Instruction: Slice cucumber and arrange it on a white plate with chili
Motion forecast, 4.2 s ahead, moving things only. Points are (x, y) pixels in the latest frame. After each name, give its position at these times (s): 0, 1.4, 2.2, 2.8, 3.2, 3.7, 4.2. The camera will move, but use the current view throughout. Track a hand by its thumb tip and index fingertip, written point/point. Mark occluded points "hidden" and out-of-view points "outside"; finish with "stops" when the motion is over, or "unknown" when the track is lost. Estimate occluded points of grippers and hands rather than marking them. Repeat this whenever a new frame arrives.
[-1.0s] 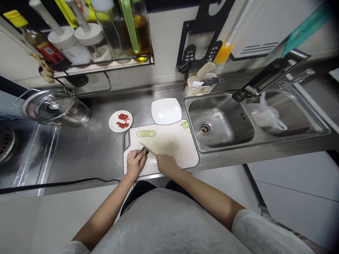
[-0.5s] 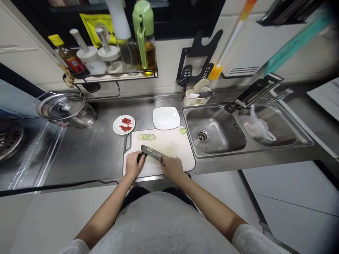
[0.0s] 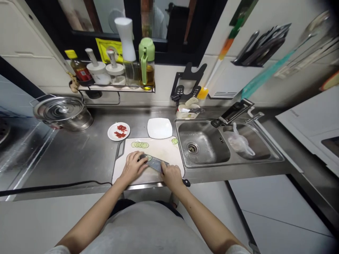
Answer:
kitchen knife: (156, 164) (172, 159) (146, 163) (145, 164) (145, 163) (143, 162) (142, 161)
dark green cucumber: (142, 157) (137, 162) stops
thin cucumber slice: (149, 158) (148, 145) stops
left hand: (147, 164)/(148, 159) (142, 141)/(144, 138) (134, 162)/(137, 158) stops
right hand: (162, 172)/(162, 162) (177, 168)/(177, 164) (153, 170)/(154, 171) (152, 171)/(153, 173) (152, 172)/(152, 173) (153, 173)/(151, 173) (151, 171)/(149, 172)

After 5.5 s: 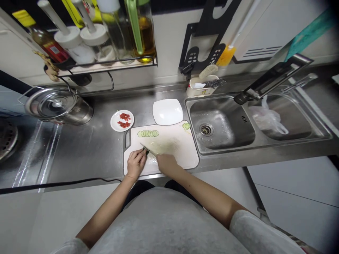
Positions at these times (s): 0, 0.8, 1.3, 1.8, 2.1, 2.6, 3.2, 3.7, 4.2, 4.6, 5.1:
kitchen knife: (151, 152) (152, 153) (162, 155) (169, 153) (178, 145) (184, 148) (182, 146) (181, 145) stops
dark green cucumber: (145, 151) (146, 151) hidden hidden hidden (146, 154) (146, 154) (142, 153) (127, 139) (126, 139) (124, 144)
left hand: (144, 155)/(147, 151) (144, 156)/(146, 150) (156, 159)/(158, 154) (156, 156)/(161, 155) (155, 137)/(155, 135) (155, 131)/(158, 129) (145, 145)/(145, 141) (141, 159)/(141, 149) (128, 144)/(125, 136) (128, 142)/(123, 135) (152, 137)/(151, 131)
right hand: (160, 161)/(158, 161) (161, 161)/(159, 160) (170, 160)/(169, 156) (179, 159)/(179, 153) (187, 154)/(188, 151) (192, 158)/(192, 155) (188, 156)/(191, 150) (185, 155)/(189, 146) stops

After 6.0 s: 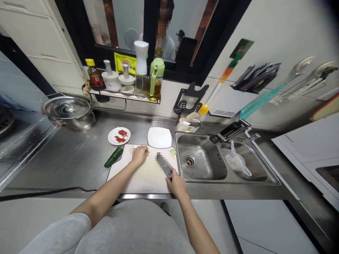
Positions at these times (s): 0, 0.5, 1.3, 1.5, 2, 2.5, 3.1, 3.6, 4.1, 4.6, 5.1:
kitchen knife: (165, 167) (165, 166) (145, 178) (146, 180) (144, 178) (142, 177) (148, 182) (158, 177) (161, 174) (164, 177) (164, 177)
thin cucumber slice: (147, 153) (135, 169) (134, 169) (134, 169) (134, 169) (133, 169) (134, 168) (130, 171) hidden hidden hidden
left hand: (146, 152)/(148, 152) (134, 166)/(135, 164) (131, 168)/(133, 164) (131, 168)/(133, 165) (131, 168)/(134, 164) (131, 168)/(133, 165) (130, 169)/(132, 166) (128, 170)/(128, 168) (127, 167)/(129, 163) (144, 152)/(146, 149) (144, 152)/(145, 153)
right hand: (168, 178)/(172, 171) (167, 178)/(171, 171) (153, 186)/(154, 187) (153, 187)/(154, 189) (153, 187)/(153, 186) (152, 188)/(150, 186) (157, 191)/(157, 191) (163, 186)/(164, 188) (166, 184)/(167, 186) (169, 187)/(169, 189) (168, 187)/(169, 190)

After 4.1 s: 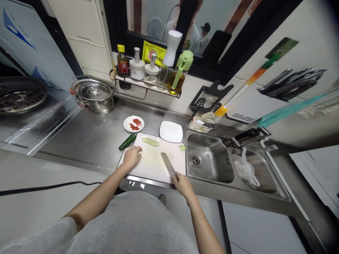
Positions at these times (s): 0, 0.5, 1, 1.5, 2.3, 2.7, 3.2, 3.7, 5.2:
kitchen knife: (169, 166) (172, 169) (172, 169) (166, 167) (154, 170) (154, 169) (152, 167) (154, 170) (169, 164)
thin cucumber slice: (156, 144) (156, 144) (158, 145) (148, 155) (145, 157) (146, 158) (145, 157) (145, 157) (134, 156)
left hand: (139, 153)/(141, 151) (156, 143)/(157, 141) (156, 143)/(157, 144) (146, 154)/(146, 152) (142, 157)/(144, 155) (142, 156)/(144, 155) (142, 157)/(144, 155) (142, 156)/(144, 154) (134, 155)/(134, 152)
right hand: (173, 176)/(174, 178) (176, 179)/(176, 181) (175, 179)/(175, 182) (171, 176)/(171, 179) (161, 181)/(161, 181) (160, 178)/(159, 179) (159, 177)/(158, 178) (160, 179)/(159, 180) (173, 173)/(173, 176)

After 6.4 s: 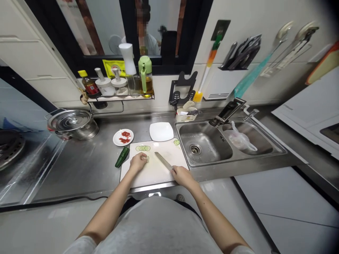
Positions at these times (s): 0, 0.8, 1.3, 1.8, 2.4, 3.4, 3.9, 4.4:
kitchen knife: (165, 162) (155, 169) (153, 168) (153, 168) (163, 171) (165, 167) stops
thin cucumber slice: (147, 159) (145, 161) (145, 161) (145, 161) (146, 161) (133, 168) hidden hidden
left hand: (146, 159)/(146, 157) (141, 162)/(143, 159) (141, 162)/(143, 159) (141, 162)/(143, 159) (143, 162)/(143, 160) (130, 168)/(131, 165) (142, 153)/(141, 150) (146, 148)/(147, 147)
right hand: (172, 171)/(172, 172) (165, 177)/(165, 178) (164, 177)/(162, 177) (163, 177)/(161, 176) (170, 179)/(170, 181) (170, 174)/(172, 176) stops

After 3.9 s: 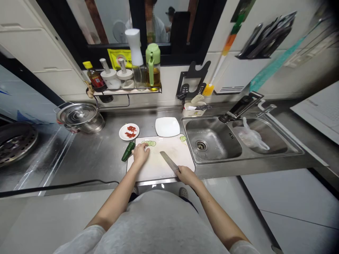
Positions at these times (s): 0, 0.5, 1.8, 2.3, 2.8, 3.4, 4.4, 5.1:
kitchen knife: (171, 162) (171, 163) (163, 169) (163, 168) (161, 166) (161, 167) (175, 164) (173, 163)
thin cucumber slice: (154, 144) (154, 144) (151, 159) (152, 159) (151, 159) (152, 160) (152, 160) (140, 163)
left hand: (148, 148)/(148, 145) (152, 144)/(153, 142) (147, 158)/(149, 156) (147, 158)/(149, 156) (147, 158)/(150, 156) (148, 158)/(150, 157) (148, 159)/(151, 159) (136, 162)/(138, 160)
right hand: (177, 170)/(177, 172) (177, 171)/(177, 173) (172, 176)/(172, 178) (172, 176)/(172, 178) (170, 175)/(169, 175) (170, 175)/(170, 175) (182, 172)/(182, 175) (180, 171)/(180, 173)

